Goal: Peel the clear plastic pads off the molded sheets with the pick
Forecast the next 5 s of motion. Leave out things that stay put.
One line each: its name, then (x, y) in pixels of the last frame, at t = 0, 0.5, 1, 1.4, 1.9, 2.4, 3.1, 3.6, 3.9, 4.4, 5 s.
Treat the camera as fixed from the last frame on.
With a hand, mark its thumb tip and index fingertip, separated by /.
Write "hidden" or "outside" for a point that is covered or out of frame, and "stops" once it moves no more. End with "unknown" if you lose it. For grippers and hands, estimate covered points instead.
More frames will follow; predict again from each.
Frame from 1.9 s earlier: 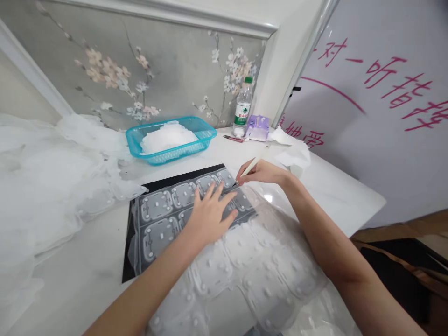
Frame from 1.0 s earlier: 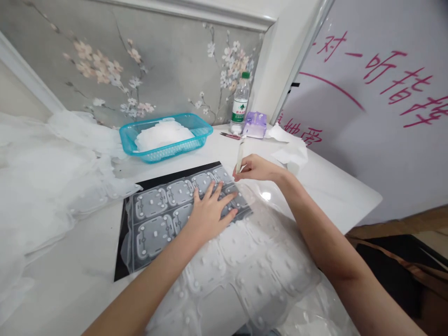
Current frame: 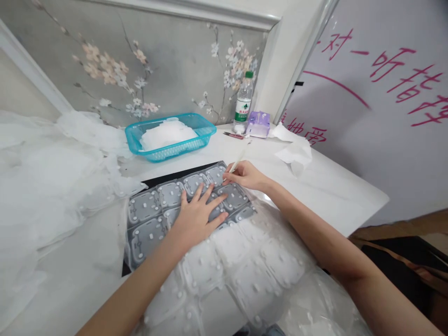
cream-handled pick tool: (237, 161) (243, 158) (256, 148) (237, 155) (169, 190) (161, 215) (165, 218) (172, 212) (174, 218) (199, 189) (200, 213)
clear molded plastic sheet of pads: (212, 243) (213, 244) (212, 244) (213, 244) (206, 248) (203, 245) (199, 242) (200, 243) (201, 243) (195, 243) (197, 245)
left hand: (226, 214)/(227, 196) (226, 213)/(227, 196) (191, 203)/(193, 191) (171, 212)/(173, 194) (152, 251)/(153, 211) unknown
right hand: (220, 179)/(225, 178) (234, 172)/(236, 174) (234, 159)/(239, 164) (210, 164)/(215, 167) (141, 207)/(151, 202) (146, 247)/(145, 246) (152, 242)/(152, 246) (162, 233)/(160, 241) (159, 237)/(157, 245) (178, 218)/(181, 217) (182, 229)/(181, 234)

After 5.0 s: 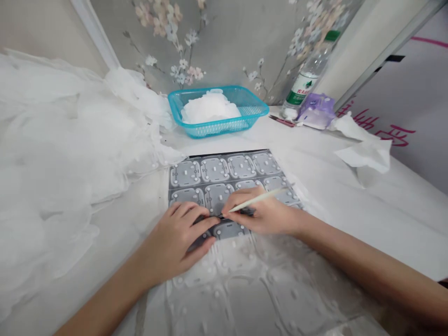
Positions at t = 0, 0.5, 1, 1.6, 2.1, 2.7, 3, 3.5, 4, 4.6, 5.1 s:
cream-handled pick tool: (252, 202) (261, 187) (263, 194) (259, 186) (262, 197) (268, 190) (264, 185) (264, 182) (301, 180) (306, 190) (304, 185)
clear molded plastic sheet of pads: (242, 235) (246, 234) (246, 233) (246, 234) (246, 235) (247, 234) (247, 234) (247, 235) (254, 231) stops
left hand: (209, 238)/(219, 224) (209, 237)/(222, 220) (210, 235)/(221, 220) (209, 235)/(221, 221) (209, 236)/(221, 222) (209, 235)/(221, 221) (209, 236)/(225, 218) (209, 235)/(224, 220) (243, 226)/(249, 216) (253, 218)/(255, 214) (249, 217)/(256, 211)
right hand: (229, 214)/(228, 220) (237, 210)/(235, 214) (237, 212)/(234, 218) (235, 210)/(232, 213) (235, 213)/(231, 220) (246, 210)/(242, 215) (241, 211)/(238, 213) (243, 209)/(240, 211) (267, 201)/(269, 202) (277, 205)/(275, 211) (276, 202)/(274, 204)

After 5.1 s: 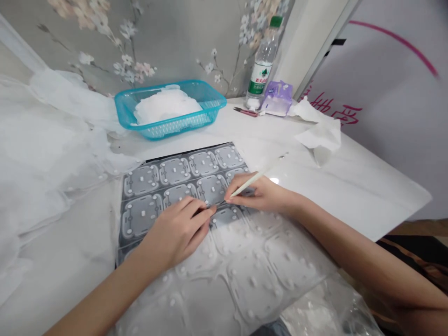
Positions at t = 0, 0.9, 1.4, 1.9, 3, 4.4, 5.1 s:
cream-handled pick tool: (253, 179) (263, 174) (265, 171) (264, 170) (258, 176) (282, 152) (268, 162)
left hand: (207, 220)/(216, 212) (207, 219)/(214, 214) (208, 219)/(218, 211) (206, 219)/(219, 207) (206, 219)/(218, 211) (205, 215)/(210, 206) (242, 214)/(240, 199)
right hand: (229, 201)/(228, 203) (236, 198)/(232, 200) (238, 196)/(235, 198) (238, 195)/(235, 198) (233, 199)/(230, 201) (251, 184)/(250, 184) (252, 188)/(250, 190)

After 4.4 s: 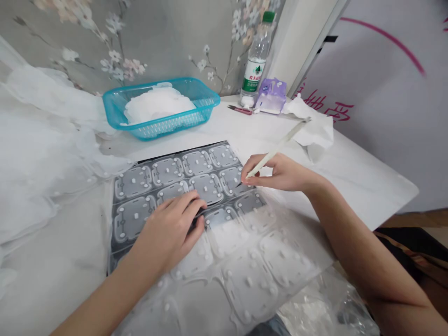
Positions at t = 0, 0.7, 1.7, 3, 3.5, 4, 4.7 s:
cream-handled pick tool: (275, 151) (262, 161) (266, 164) (274, 154) (283, 144) (298, 145) (162, 214)
clear molded plastic sheet of pads: (210, 236) (210, 235) (210, 235) (213, 236) (209, 226) (196, 200) (191, 207)
left hand: (200, 217)/(205, 207) (237, 214)/(235, 198) (239, 214)/(232, 200) (233, 208)/(233, 189) (160, 171)/(153, 173) (158, 144)/(151, 131) (126, 247)/(139, 214)
right hand: (245, 184)/(244, 184) (246, 188)/(244, 190) (245, 188)/(241, 191) (255, 179)/(255, 181) (246, 169)/(247, 171) (251, 160)/(251, 162) (129, 254)/(130, 252)

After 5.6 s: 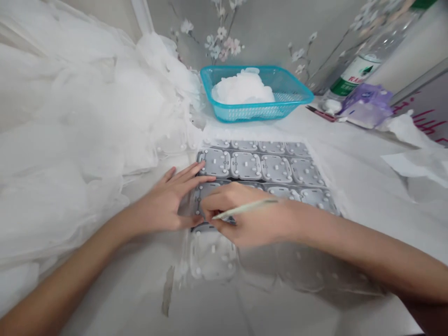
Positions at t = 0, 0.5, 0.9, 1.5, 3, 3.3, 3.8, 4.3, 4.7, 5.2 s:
cream-handled pick tool: (242, 209) (241, 190) (243, 193) (240, 187) (281, 200) (273, 197) (281, 195) (268, 190) (283, 188) (281, 190)
left hand: (207, 219)/(214, 179) (209, 218)/(214, 179) (211, 220)/(214, 179) (213, 218)/(214, 181) (213, 220)/(213, 182) (213, 222)/(213, 181) (213, 221)/(213, 181) (216, 220)/(213, 182) stops
right hand: (221, 222)/(218, 229) (226, 216)/(222, 224) (224, 215)/(220, 225) (224, 214)/(224, 224) (241, 218)/(239, 228) (232, 219)/(229, 225) (239, 217)/(238, 227) (235, 218)/(233, 224) (241, 215)/(241, 223) (239, 218)/(240, 223)

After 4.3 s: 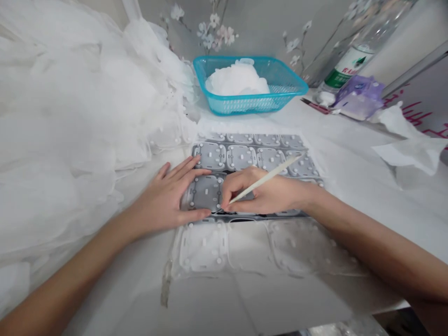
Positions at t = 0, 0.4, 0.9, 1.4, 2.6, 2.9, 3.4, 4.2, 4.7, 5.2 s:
cream-handled pick tool: (262, 180) (277, 178) (276, 180) (312, 192) (310, 193) (310, 193) (323, 193) (321, 198) (312, 188) (323, 190)
left hand: (212, 213)/(209, 175) (217, 212)/(209, 175) (215, 211)/(208, 175) (227, 235)/(241, 217) (224, 228)/(237, 216) (225, 228)/(239, 216) (230, 226)/(238, 215) stops
right hand: (230, 209)/(229, 215) (237, 206)/(237, 214) (235, 209)/(236, 214) (263, 212)/(266, 213) (263, 209)/(260, 214) (262, 210)/(258, 214) (270, 208)/(268, 216) (267, 209)/(264, 216) (263, 209)/(262, 214) (271, 208)/(270, 214)

